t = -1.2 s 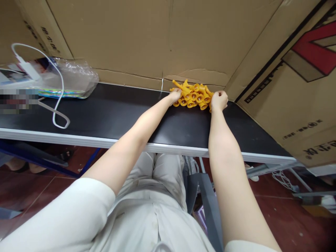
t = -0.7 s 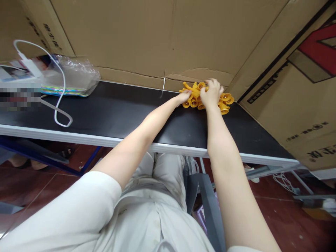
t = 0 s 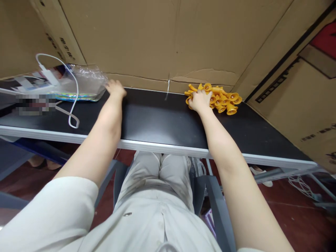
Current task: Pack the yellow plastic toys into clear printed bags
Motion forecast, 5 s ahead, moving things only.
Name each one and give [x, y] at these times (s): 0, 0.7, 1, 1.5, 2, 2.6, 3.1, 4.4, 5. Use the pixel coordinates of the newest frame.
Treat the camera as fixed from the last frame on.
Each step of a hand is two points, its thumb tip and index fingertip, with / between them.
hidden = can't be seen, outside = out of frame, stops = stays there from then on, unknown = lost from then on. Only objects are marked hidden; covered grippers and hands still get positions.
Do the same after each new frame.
clear printed bag: hidden [84, 82] [89, 77] [122, 63] [150, 88] [143, 94] [140, 94] [156, 99] [159, 100]
yellow toy horn: hidden hidden hidden [205, 92] [193, 88] [173, 94] [170, 104] [156, 102] [150, 100]
left hand: [131, 87]/[118, 82] [131, 104]/[122, 95] [108, 90]/[101, 87] [128, 82]/[137, 74] [136, 101]/[150, 102] [133, 100]/[138, 95] [157, 103]/[154, 99] [141, 92]/[143, 95] [139, 90]/[143, 93]
right hand: [189, 98]/[189, 95] [195, 96]/[194, 98] [194, 91]/[195, 95] [194, 92]/[194, 98] [194, 92]/[195, 91] [177, 98]/[176, 90] [175, 108]/[173, 101] [161, 109]/[166, 108] [154, 105]/[157, 104]

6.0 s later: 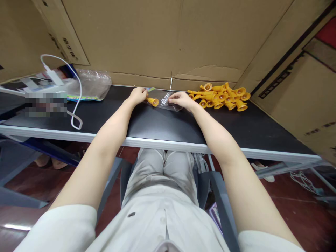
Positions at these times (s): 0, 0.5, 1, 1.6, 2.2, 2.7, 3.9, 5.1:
clear printed bag: [162, 99] [158, 98] [153, 96] [155, 98] [163, 100] [165, 102] [162, 99] [155, 98]
yellow toy horn: [150, 100] [144, 99] [141, 98] [145, 99] [150, 102] [156, 104] [152, 101] [145, 101]
yellow toy horn: [197, 93] [189, 94] [189, 95] [171, 99] [171, 98] [163, 96] [159, 94] [151, 92]
left hand: [147, 91]/[148, 96] [141, 92]/[141, 93] [137, 94]/[137, 90] [144, 96]/[143, 90] [149, 99]/[151, 96] [154, 99]/[155, 100] [147, 98]/[147, 98] [144, 94]/[145, 94]
right hand: [168, 101]/[168, 99] [185, 100]/[188, 94] [189, 99]/[190, 96] [172, 102]/[172, 100] [174, 102]/[175, 101] [172, 101]/[165, 98] [177, 99]/[173, 98] [187, 100]/[190, 96]

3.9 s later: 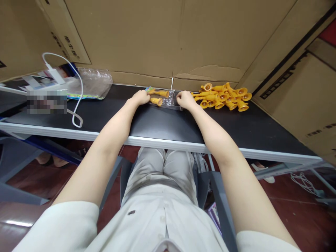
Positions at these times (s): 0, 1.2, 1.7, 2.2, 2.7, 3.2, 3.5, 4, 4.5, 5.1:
clear printed bag: [163, 99] [156, 97] [156, 98] stops
yellow toy horn: [153, 100] [146, 100] [146, 101] stops
yellow toy horn: [160, 93] [152, 92] [152, 93] [152, 94] [153, 95] [155, 96] [154, 96] [154, 96] stops
yellow toy horn: [201, 94] [198, 95] [195, 88] [173, 98] [171, 103] [172, 99] [172, 99] [172, 99] [166, 94] [168, 94]
right hand: [178, 99]/[174, 98] [188, 99]/[191, 96] [187, 93]/[187, 90] [178, 100]/[174, 98] [175, 106]/[175, 105] [178, 102]/[178, 99] [177, 103]/[178, 99] [178, 102]/[177, 99] [172, 101]/[170, 97] [176, 97]/[178, 94]

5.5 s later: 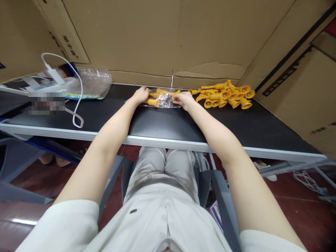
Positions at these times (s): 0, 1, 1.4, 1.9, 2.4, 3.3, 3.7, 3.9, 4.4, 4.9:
clear printed bag: [159, 98] [160, 98] [161, 98] [162, 100] [162, 99] [164, 100] stops
yellow toy horn: [149, 102] [151, 102] [152, 102] [152, 104] [153, 103] [157, 104] [154, 103] [154, 103] [155, 103] [157, 103]
yellow toy horn: [168, 92] [165, 93] [161, 92] [163, 94] [163, 94] [167, 95] stops
left hand: [147, 89]/[147, 90] [145, 87]/[149, 89] [144, 87]/[147, 89] [147, 88]/[151, 91] [146, 89]/[151, 90] [153, 99]/[152, 98] [150, 95]/[151, 98] [150, 94]/[150, 99] [150, 97]/[152, 96] [154, 100]/[159, 95]
right hand: [173, 97]/[175, 94] [172, 98]/[173, 95] [170, 101]/[169, 97] [170, 102]/[170, 102] [167, 97]/[169, 101] [166, 101]/[168, 96] [157, 106]/[161, 109] [156, 107]/[160, 109] [155, 106]/[159, 108] [161, 103]/[162, 103]

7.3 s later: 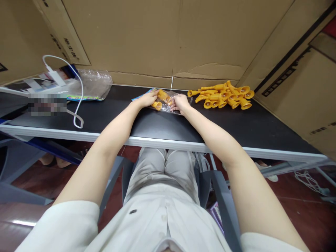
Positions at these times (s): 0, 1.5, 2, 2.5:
yellow toy horn: [198, 92] [193, 95] [195, 84] [177, 97]
right hand: [172, 98]/[170, 98] [190, 97]/[186, 89] [190, 89]/[187, 80] [181, 101]/[177, 99]

